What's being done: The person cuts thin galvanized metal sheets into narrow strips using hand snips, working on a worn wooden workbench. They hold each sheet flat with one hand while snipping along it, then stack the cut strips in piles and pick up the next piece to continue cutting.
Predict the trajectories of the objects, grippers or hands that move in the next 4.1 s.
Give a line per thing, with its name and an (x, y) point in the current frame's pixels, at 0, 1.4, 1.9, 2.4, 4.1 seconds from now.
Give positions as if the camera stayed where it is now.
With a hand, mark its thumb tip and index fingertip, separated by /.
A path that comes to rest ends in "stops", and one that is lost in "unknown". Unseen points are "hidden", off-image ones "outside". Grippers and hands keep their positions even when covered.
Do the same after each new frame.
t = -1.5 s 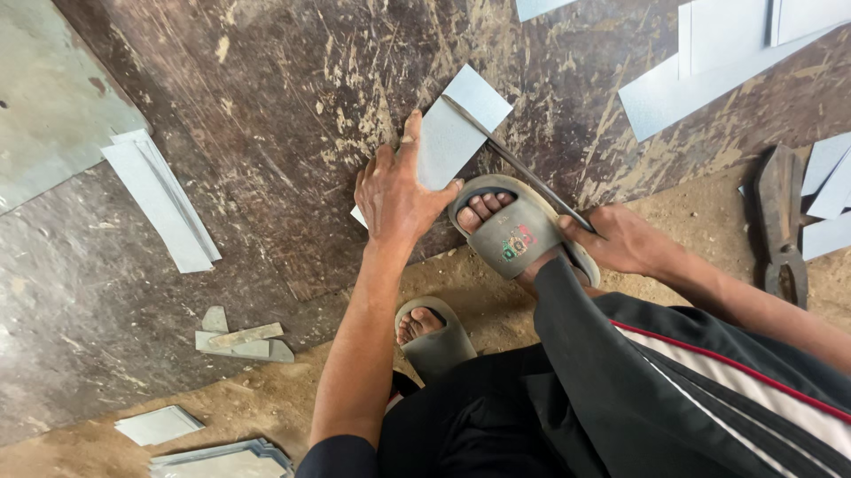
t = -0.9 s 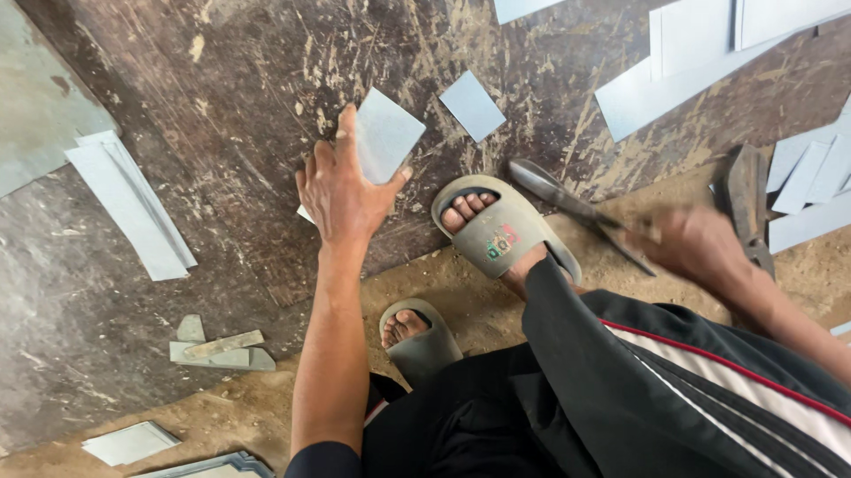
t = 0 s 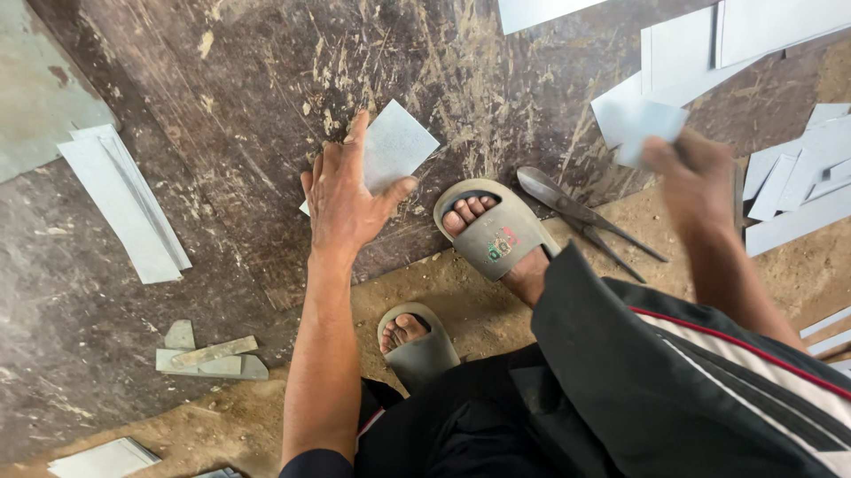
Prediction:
rectangular metal template: (379, 157) (363, 165) (367, 164) stops
rectangular galvanized piece: (383, 159) (377, 176) (381, 173) stops
short galvanized sheet: hidden (796, 35) (675, 4) outside hidden
left hand: (413, 186)/(360, 116) (363, 145)/(334, 143) (365, 147)/(338, 144) stops
right hand: (660, 150)/(648, 141) (807, 24)/(843, 36) unknown

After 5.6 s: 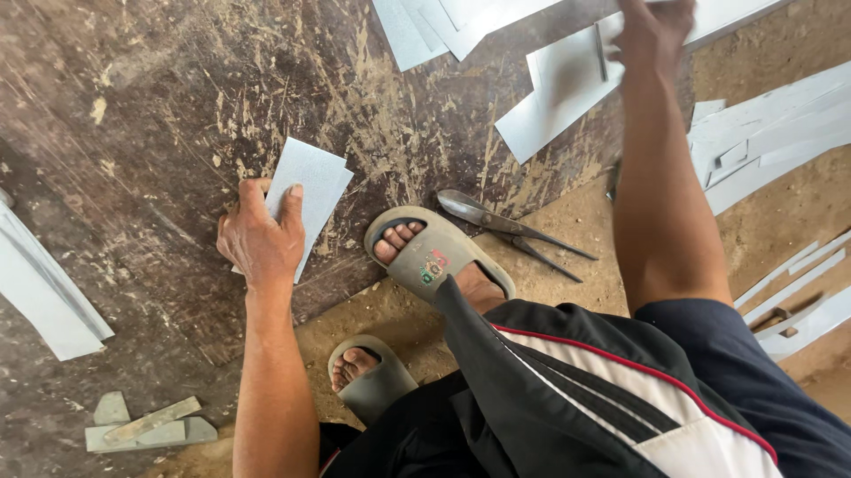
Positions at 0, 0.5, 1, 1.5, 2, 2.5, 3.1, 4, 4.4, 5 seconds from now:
rectangular metal template: (303, 203) (302, 202) (302, 201) (304, 202) (271, 207) outside (109, 200) (285, 205) stops
rectangular galvanized piece: (319, 210) (318, 210) (318, 209) (319, 210) (297, 209) (29, 306) (152, 200) (135, 202) stops
long galvanized strip: (711, 16) (690, 28) (600, 25) (485, 22) (472, 23) (472, 23) (472, 23) outside outside outside
left hand: (297, 186)/(268, 186) (297, 187)/(266, 187) (297, 184)/(267, 186) (298, 189)/(269, 186) (252, 191)/(246, 202) outside (87, 193)/(86, 200) (268, 188)/(259, 193) stops
right hand: outside (677, 37)/(728, 54) unknown

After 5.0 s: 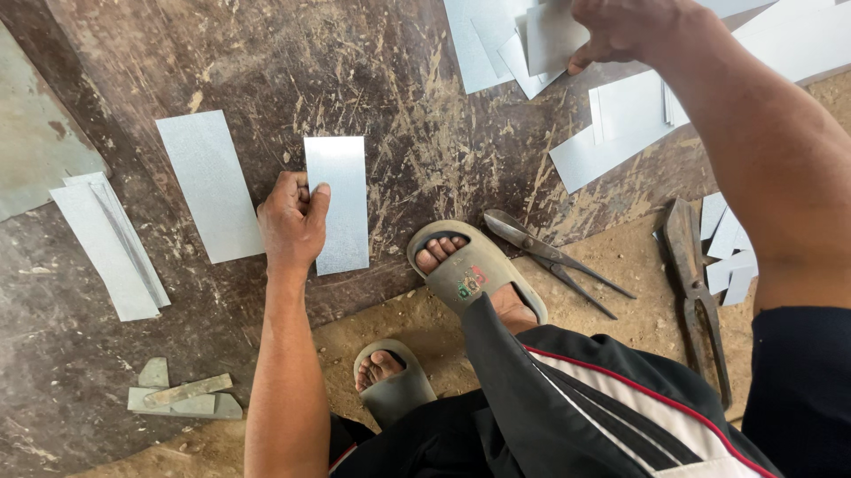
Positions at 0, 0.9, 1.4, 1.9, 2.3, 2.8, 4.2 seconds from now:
rectangular metal template: (338, 204) (338, 203) (338, 202) (313, 182) (350, 163) (353, 142) (443, 92)
long galvanized strip: (652, 13) (637, 21) (638, 24) (640, 33) (536, 72) (497, 92) outside
left hand: (323, 186)/(316, 191) (323, 184)/(316, 189) (324, 183)/(316, 186) (296, 171)/(291, 182) (327, 185)/(306, 162) (347, 160)/(343, 155) (480, 130)/(419, 40)
right hand: (568, 76)/(601, 31) (555, 62)/(587, 41) (561, 62)/(586, 47) (482, 58)/(486, 54) (363, 87)/(365, 78) (376, 133)/(386, 147) (440, 163)/(416, 60)

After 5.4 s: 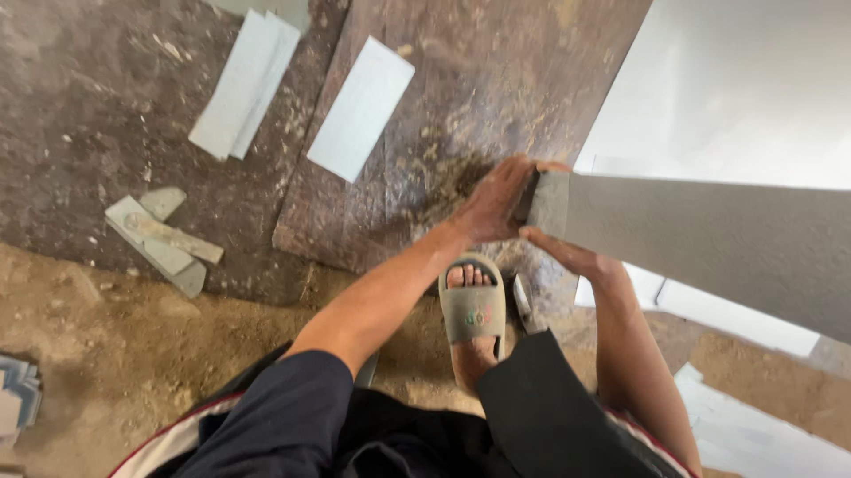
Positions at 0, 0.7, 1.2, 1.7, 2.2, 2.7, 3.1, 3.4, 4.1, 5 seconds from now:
metal hand snips: (528, 316) (528, 316) (526, 326) (522, 329) (529, 312) (495, 294) (496, 294) (497, 300) (504, 284) (512, 310)
rectangular metal template: (549, 202) (420, 191) (440, 194) (429, 199) (445, 178) (435, 194) (440, 199) (439, 201) (436, 200) (418, 181)
long galvanized strip: (705, 246) (518, 185) (533, 183) (484, 154) (457, 116) (450, 137) (452, 144) (452, 147) (448, 148) (526, 151)
left hand: (543, 234)/(555, 174) (439, 229)/(455, 158) (435, 227)/(456, 161) (459, 215)/(465, 164) (448, 149)/(478, 140) (445, 172)/(465, 152) (445, 174)/(468, 158) (447, 175)/(471, 161) (443, 176)/(463, 166) (412, 213)/(426, 149)
right hand: (519, 237)/(541, 175) (526, 375)/(552, 359) (530, 392)/(546, 384) (508, 397)/(515, 390) (510, 371)/(531, 387) (548, 332)/(558, 335) (543, 336)/(556, 336) (542, 339)/(555, 341) (536, 332)/(547, 335) (500, 381)/(523, 401)

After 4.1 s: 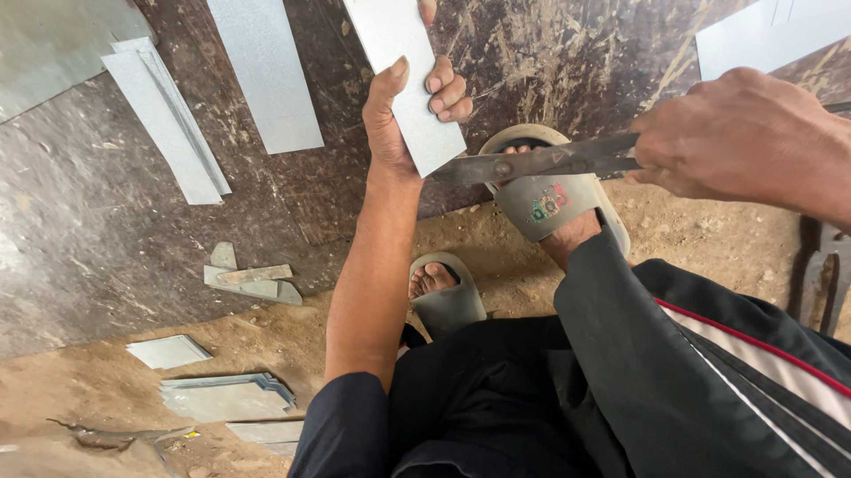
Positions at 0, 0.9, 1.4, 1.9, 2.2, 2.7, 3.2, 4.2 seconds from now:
metal hand snips: (552, 161) (618, 141) (593, 137) (577, 121) (568, 96) (562, 88) (521, 23) (534, 86)
rectangular metal template: (419, 98) (399, 77) (436, 65) (447, 74) (448, 61) (446, 58) (417, 12) (251, 55)
long galvanized strip: (386, 20) outside outside outside outside outside outside outside
left hand: (398, 70)/(430, 18) (419, 117)/(378, 30) (449, 110)/(410, 21) (456, 116)/(428, 30) (460, 106)/(430, 14) (463, 103)/(430, 7) (430, 69)/outside (257, 67)/(209, 42)
right hand: (652, 173)/(675, 165) (645, 224)/(691, 230) (648, 212)/(639, 204) (630, 194)/(619, 202) (617, 189)/(606, 176) (611, 167)/(631, 191) (572, 108)/(602, 133) (594, 56)/(620, 46)

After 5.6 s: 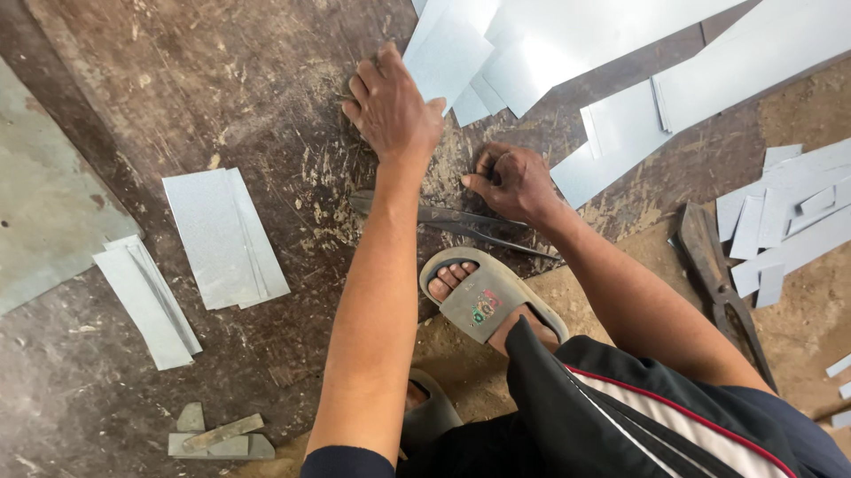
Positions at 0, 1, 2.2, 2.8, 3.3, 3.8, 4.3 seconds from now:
metal hand snips: (452, 219) (452, 219) (446, 216) (457, 213) (479, 219) (475, 215) (465, 211)
rectangular metal template: (423, 86) (437, 141) (323, 235) (336, 231) (345, 237) (354, 238) (359, 233)
short galvanized sheet: (449, 56) (456, 123) (327, 199) (338, 196) (353, 204) (362, 207) (369, 204)
left hand: (440, 101)/(388, 52) (465, 149)/(397, 108) (312, 226)/(300, 197) (321, 224)/(308, 197) (333, 224)/(317, 199) (342, 224)/(329, 197) (350, 221)/(340, 193)
right hand: (468, 182)/(492, 188) (450, 159)/(469, 179) (528, 259)/(547, 249) (529, 278)/(549, 299) (558, 265)/(569, 263) (549, 261)/(564, 259) (538, 265)/(567, 271)

